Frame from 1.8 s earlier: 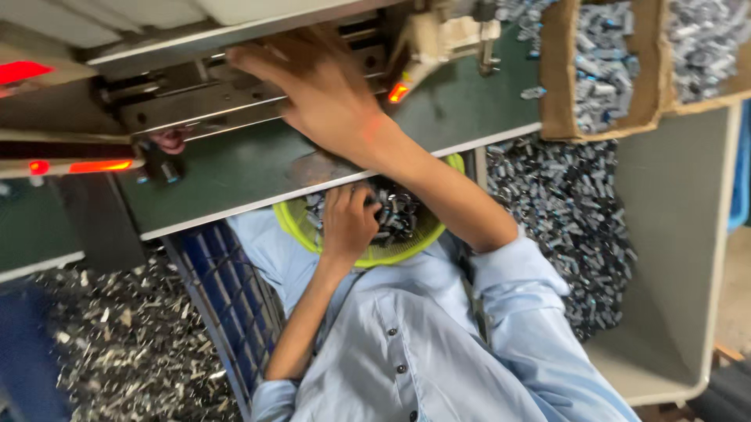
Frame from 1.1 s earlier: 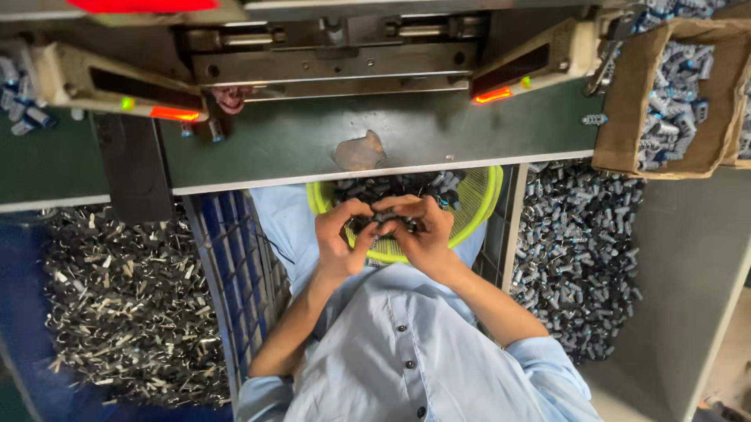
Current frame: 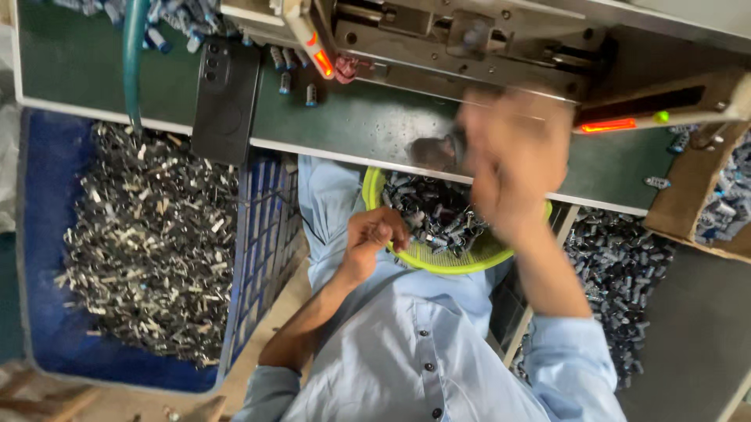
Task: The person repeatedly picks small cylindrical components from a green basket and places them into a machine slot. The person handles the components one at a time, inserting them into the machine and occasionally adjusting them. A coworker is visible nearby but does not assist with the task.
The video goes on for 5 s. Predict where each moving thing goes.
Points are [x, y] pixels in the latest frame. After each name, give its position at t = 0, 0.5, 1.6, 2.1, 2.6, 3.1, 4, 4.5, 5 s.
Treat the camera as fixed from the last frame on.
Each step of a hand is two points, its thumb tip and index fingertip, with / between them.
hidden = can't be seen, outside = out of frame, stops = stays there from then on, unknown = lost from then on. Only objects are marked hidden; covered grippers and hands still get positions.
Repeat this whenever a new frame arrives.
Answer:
small grey-blue cylindrical component: hidden hidden hidden hidden hidden [434, 227] [468, 226] hidden hidden
left hand: [384, 226]/[398, 238] [427, 228]/[426, 217] [398, 226]/[394, 221] [439, 197]/[421, 194] [422, 197]/[415, 196] [422, 231]/[424, 220] [421, 238]/[422, 231] [393, 229]/[400, 243] [385, 224]/[399, 237]
right hand: [465, 133]/[470, 134] [442, 220]/[452, 214] unknown

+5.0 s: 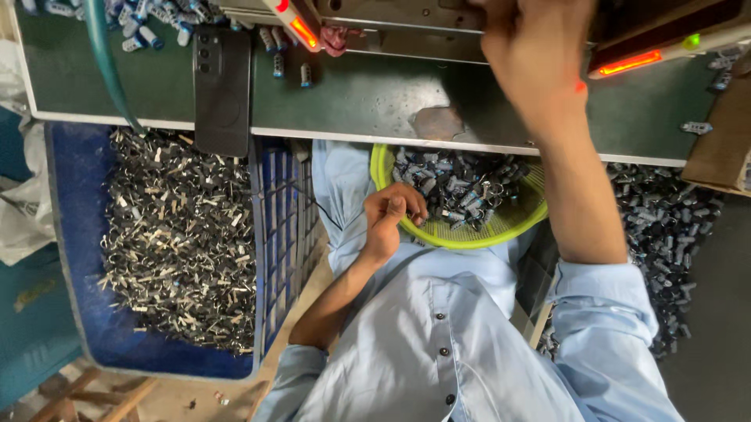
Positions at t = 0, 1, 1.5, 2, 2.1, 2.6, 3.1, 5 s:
left hand: [397, 200]/[413, 213] [412, 230]/[422, 214] [428, 207]/[423, 195] [413, 174]/[424, 151] [419, 178]/[425, 164] [446, 196]/[452, 175] [461, 249]/[482, 245] [384, 172]/[393, 175]
right hand: [504, 28]/[483, 13] [455, 190]/[465, 184] unknown

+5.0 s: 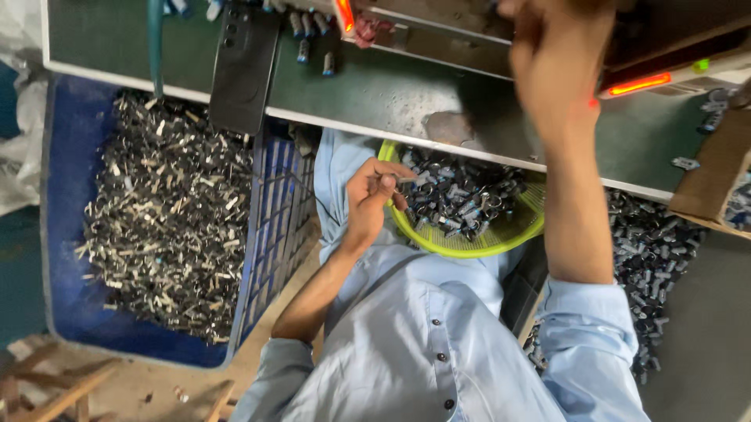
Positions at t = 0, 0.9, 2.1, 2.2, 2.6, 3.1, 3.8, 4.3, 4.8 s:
small grey-blue cylindrical component: [413, 181] [444, 190] hidden hidden hidden hidden hidden hidden hidden
left hand: [390, 173]/[397, 178] [428, 194]/[427, 185] [442, 190]/[451, 179] [450, 185]/[462, 169] [442, 218]/[450, 213] [454, 218]/[451, 206] [419, 194]/[421, 207] [438, 157]/[384, 101] [483, 226]/[480, 221]
right hand: [533, 23]/[516, 10] [452, 192]/[460, 180] unknown

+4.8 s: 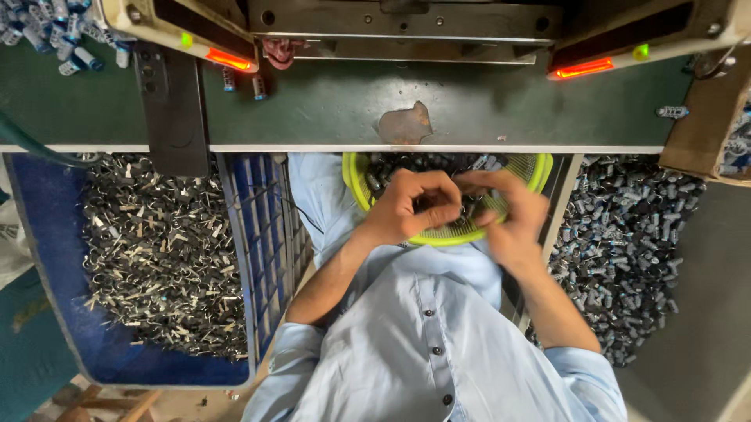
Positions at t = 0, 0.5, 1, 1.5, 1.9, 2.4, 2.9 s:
small grey-blue cylindrical component: hidden [447, 200] [473, 186] [476, 183] [491, 181] [467, 144] hidden
left hand: [460, 214]/[457, 208] [428, 210]/[428, 197] [349, 253]/[360, 212] [435, 193]/[422, 193] [427, 185]/[412, 181] [432, 220]/[431, 199] [278, 159]/[251, 148]
right hand: [477, 196]/[481, 181] [450, 204]/[459, 189] [468, 181]/[484, 174] [477, 184]/[494, 176] [486, 187]/[514, 178] [480, 136]/[497, 145] [452, 0]/outside

